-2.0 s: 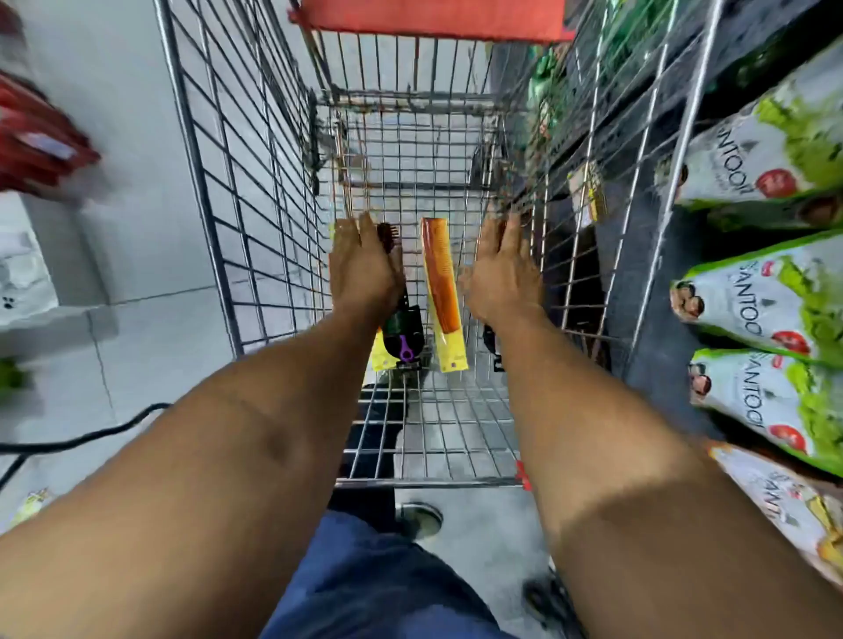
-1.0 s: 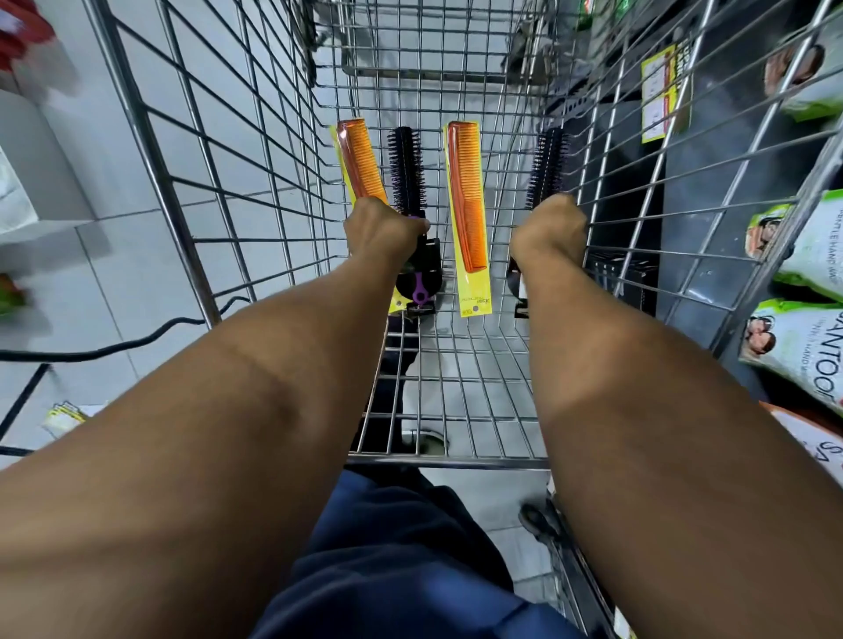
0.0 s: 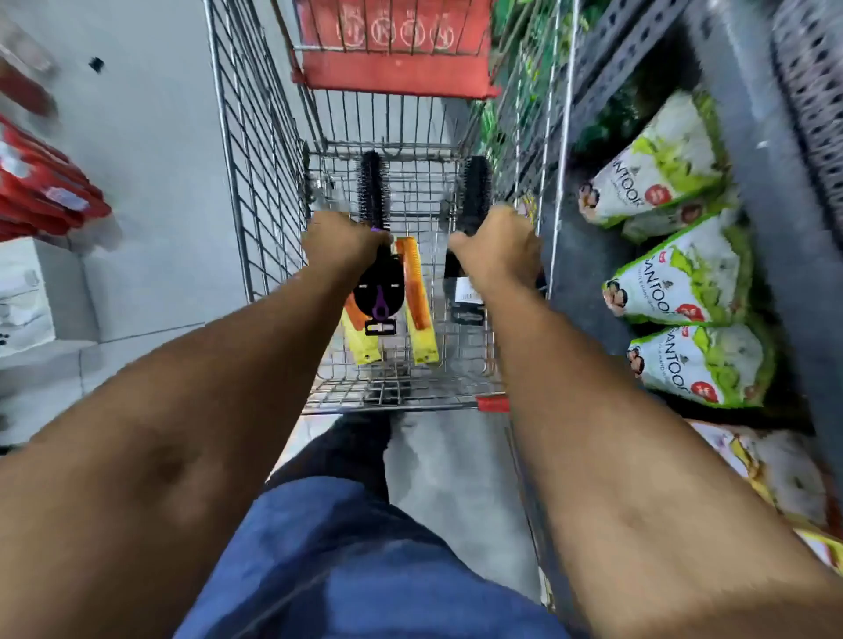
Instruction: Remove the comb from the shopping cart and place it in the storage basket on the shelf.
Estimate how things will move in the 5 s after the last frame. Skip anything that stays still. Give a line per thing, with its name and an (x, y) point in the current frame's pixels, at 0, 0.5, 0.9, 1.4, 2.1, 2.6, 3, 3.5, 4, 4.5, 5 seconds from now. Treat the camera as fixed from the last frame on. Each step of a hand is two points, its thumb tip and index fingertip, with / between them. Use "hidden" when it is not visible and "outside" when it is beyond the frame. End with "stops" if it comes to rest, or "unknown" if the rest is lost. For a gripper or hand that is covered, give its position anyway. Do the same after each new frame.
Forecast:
black round hairbrush with purple handle: (377, 244) (453, 246) outside outside outside outside outside outside outside stops
black round hairbrush with white label: (470, 240) (639, 260) outside outside outside outside outside outside outside stops
left hand: (397, 230)/(373, 244) (510, 228)/(449, 230) outside outside outside outside outside outside outside (425, 31)/outside (351, 259)/(345, 251)
right hand: (453, 235)/(481, 237) (634, 227)/(678, 256) outside outside outside outside outside outside outside (566, 108)/outside (416, 255)/(436, 232)

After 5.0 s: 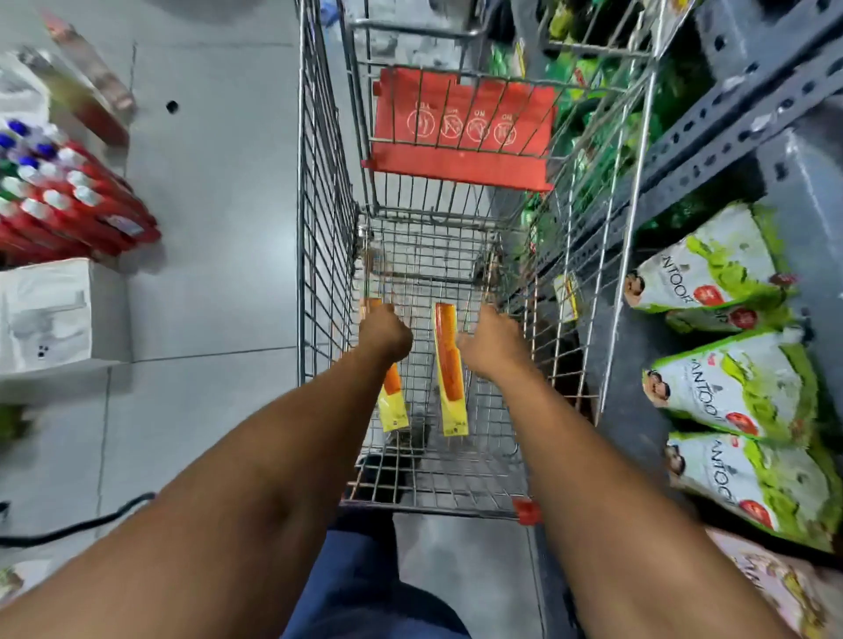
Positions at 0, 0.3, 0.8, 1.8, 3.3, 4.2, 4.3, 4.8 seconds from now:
orange comb on yellow card: (386, 369) (384, 360) (386, 358) (384, 357) (653, 494) hidden outside outside
orange comb on yellow card: (449, 368) (449, 368) (450, 364) (462, 365) (827, 546) hidden hidden outside
left hand: (395, 331)/(389, 320) (391, 373)/(376, 356) (388, 379)/(371, 369) (389, 383)/(373, 372) (649, 486)/(663, 517) unknown
right hand: (460, 336)/(482, 313) (458, 374)/(474, 364) (451, 378)/(468, 381) (456, 384)/(472, 381) (828, 556)/(813, 574) unknown

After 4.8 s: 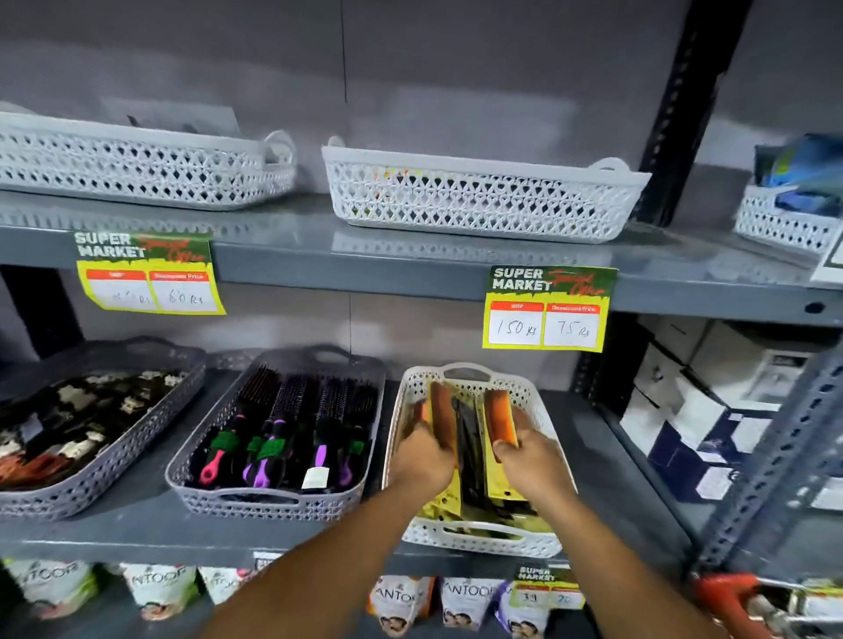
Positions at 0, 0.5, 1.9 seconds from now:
left hand: (451, 439)/(437, 431) (465, 448)/(446, 437) (461, 424)/(447, 386)
right hand: (501, 438)/(511, 411) (503, 465)/(505, 447) (511, 438)/(504, 408)

